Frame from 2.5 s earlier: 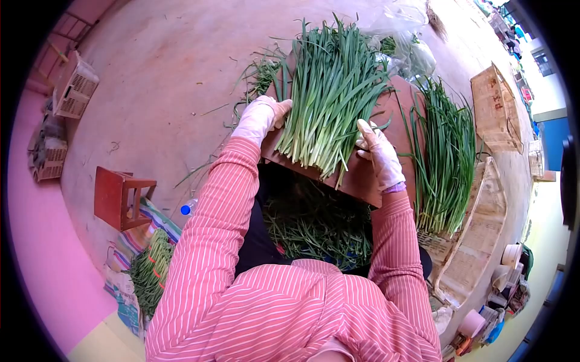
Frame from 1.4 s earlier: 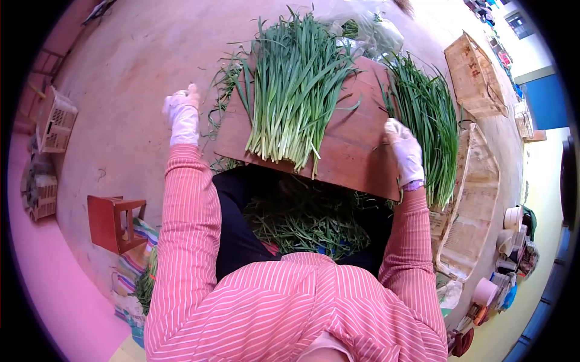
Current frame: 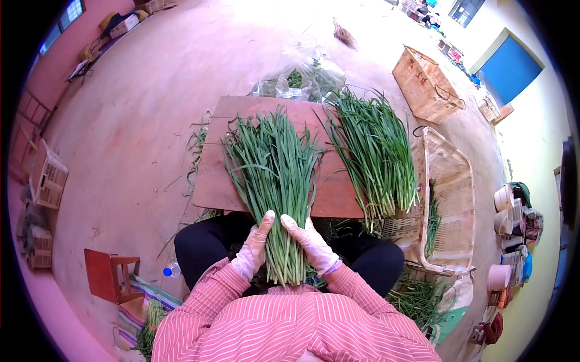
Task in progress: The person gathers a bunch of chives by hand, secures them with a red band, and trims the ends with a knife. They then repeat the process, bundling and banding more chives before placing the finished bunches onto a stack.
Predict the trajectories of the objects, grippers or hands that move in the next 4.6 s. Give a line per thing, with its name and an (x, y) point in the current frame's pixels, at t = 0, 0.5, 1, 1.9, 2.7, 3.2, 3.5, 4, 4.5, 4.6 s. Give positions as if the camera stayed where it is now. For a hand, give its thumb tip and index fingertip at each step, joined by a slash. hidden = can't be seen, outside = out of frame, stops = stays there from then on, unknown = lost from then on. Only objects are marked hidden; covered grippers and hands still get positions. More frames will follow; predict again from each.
bunch of green chives: (277, 186) (279, 191) (279, 180) (292, 126) (298, 125) (299, 129) (295, 140) stops
left hand: (269, 214)/(280, 216) (269, 213)/(272, 204) (284, 204)/(290, 191) (285, 168)/(289, 158) (294, 165)/(297, 154) (299, 128)/(305, 139) (299, 140)/(263, 135) (314, 173)/(277, 132) (305, 166)/(269, 133) (304, 165)/(268, 133)
right hand: (286, 220)/(290, 206) (286, 218)/(298, 196) (275, 212)/(290, 182) (295, 163)/(295, 163) (299, 170)/(304, 163) (302, 138)/(297, 136) (296, 145)/(315, 150) (312, 149)/(317, 147) (309, 179)/(316, 184) (310, 174)/(311, 176)

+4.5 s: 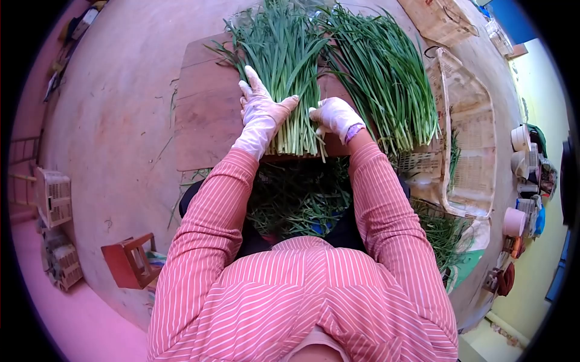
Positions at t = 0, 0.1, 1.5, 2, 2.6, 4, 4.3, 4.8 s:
left hand: (296, 99)/(243, 68) (294, 98)/(242, 69) (310, 107)/(251, 66) (303, 110)/(258, 65) (305, 109)/(257, 65) unknown
right hand: (305, 113)/(314, 117) (304, 107)/(307, 109) (307, 150)/(306, 141) (305, 163)/(318, 131) (309, 156)/(316, 132) (312, 149)/(310, 154) (308, 143)/(311, 155) (305, 156)/(309, 161)

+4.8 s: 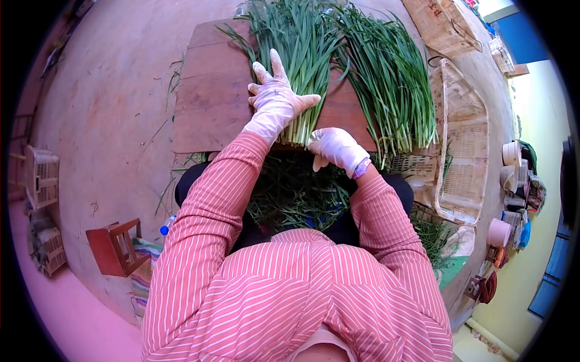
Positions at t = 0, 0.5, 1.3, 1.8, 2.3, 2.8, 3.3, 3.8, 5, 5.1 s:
bundle of red bands: hidden hidden hidden hidden hidden (191, 229) (207, 212) (206, 216) (151, 253) (152, 253)
left hand: (313, 101)/(269, 52) (314, 100)/(269, 51) (303, 75)/(249, 40) (291, 68)/(250, 64) (194, 57)/(189, 59) (151, 217)/(164, 218) (215, 216)/(207, 215) (211, 225)/(205, 224) (171, 245)/(182, 226) (174, 246)/(185, 227)
right hand: (308, 148)/(312, 153) (310, 155)/(319, 147) (334, 119)/(338, 123) (321, 94)/(316, 92) (334, 100)/(339, 107) (372, 137)/(369, 137) (365, 140)/(365, 138) (361, 139)/(361, 138) (289, 155)/(285, 137) (237, 180)/(227, 138)

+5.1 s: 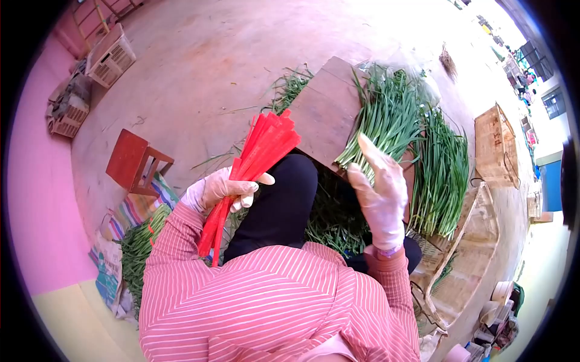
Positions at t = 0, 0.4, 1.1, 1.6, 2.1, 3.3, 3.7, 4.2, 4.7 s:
bundle of red bands: (243, 175) (254, 179) (249, 178) (226, 195) hidden hidden hidden hidden hidden
single red band: hidden hidden (349, 132) (415, 152) (399, 160) (339, 136) (337, 128) (339, 142) (342, 133)
left hand: (256, 186)/(267, 182) (266, 194)/(276, 189) (258, 194)/(267, 186) (232, 201)/(236, 190) (377, 170)/(380, 153) (331, 121)/(328, 90) (338, 138)/(329, 107) (341, 130)/(332, 102) (365, 124)/(347, 122)
right hand: (356, 169)/(371, 142) (296, 162)/(324, 102) (415, 118)/(407, 106) (471, 156)/(467, 150) (416, 135)/(416, 131) (329, 177)/(312, 187) (326, 171)/(309, 184) (346, 206)/(356, 207) (405, 155)/(393, 164)

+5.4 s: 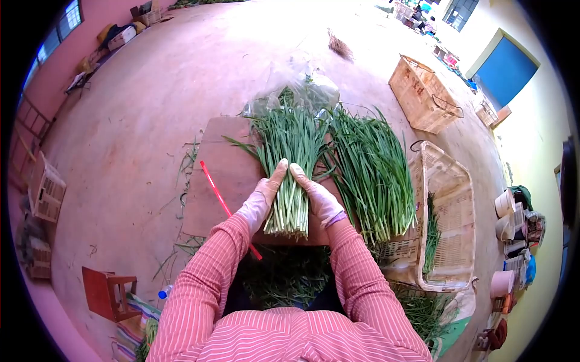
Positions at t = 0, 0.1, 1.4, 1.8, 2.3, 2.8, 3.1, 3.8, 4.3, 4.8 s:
bunch of green chives: (291, 163) (288, 162) (280, 136) (279, 139) (270, 156) (264, 172) (264, 173) (259, 178) (260, 175) (263, 173)
single red band: (227, 210) (227, 210) (227, 210) (227, 210) (227, 210) (227, 210) (227, 210) (227, 210) (227, 210) (239, 223)
left hand: (282, 164)/(292, 181) (280, 163)/(292, 177) (277, 181)/(281, 164) (273, 190)/(278, 169) (246, 175)/(254, 168) (238, 189)/(239, 190) (237, 190)/(238, 191) (234, 190)/(237, 192) (232, 193)/(236, 181) (232, 213)/(225, 168)
right hand: (301, 173)/(288, 169) (311, 180)/(297, 168) (267, 181)/(279, 149) (264, 190)/(267, 167) (239, 186)/(234, 179) (233, 195)/(225, 195) (232, 197)/(225, 197) (230, 196)/(221, 201) (230, 198)/(232, 216) (237, 217)/(248, 230)

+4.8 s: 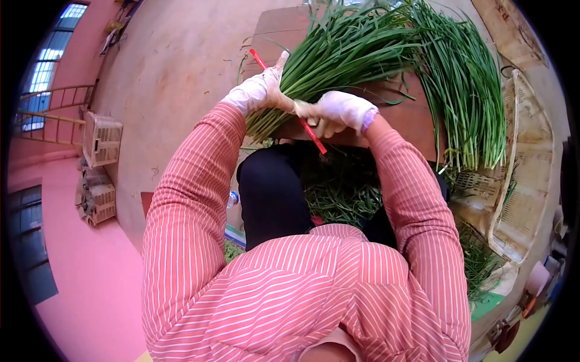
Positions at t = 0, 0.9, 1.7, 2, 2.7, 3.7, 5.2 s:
bunch of green chives: (331, 62) (331, 71) (342, 76) (341, 73) (322, 78) (326, 72) (333, 73)
single red band: (298, 116) (248, 93) (237, 106) (248, 119) (258, 112) (273, 105) (255, 107)
left hand: (294, 107)/(283, 57) (298, 125)/(310, 82) (302, 136)/(293, 73) (301, 135)/(305, 93) (268, 92)/(286, 87) (271, 70)/(269, 76) (279, 100)/(278, 106)
right hand: (297, 110)/(312, 126) (298, 126)/(304, 124) (300, 132)/(299, 130) (296, 123)/(285, 108) (293, 115)/(288, 102) (295, 115)/(287, 96) (294, 112)/(287, 104)

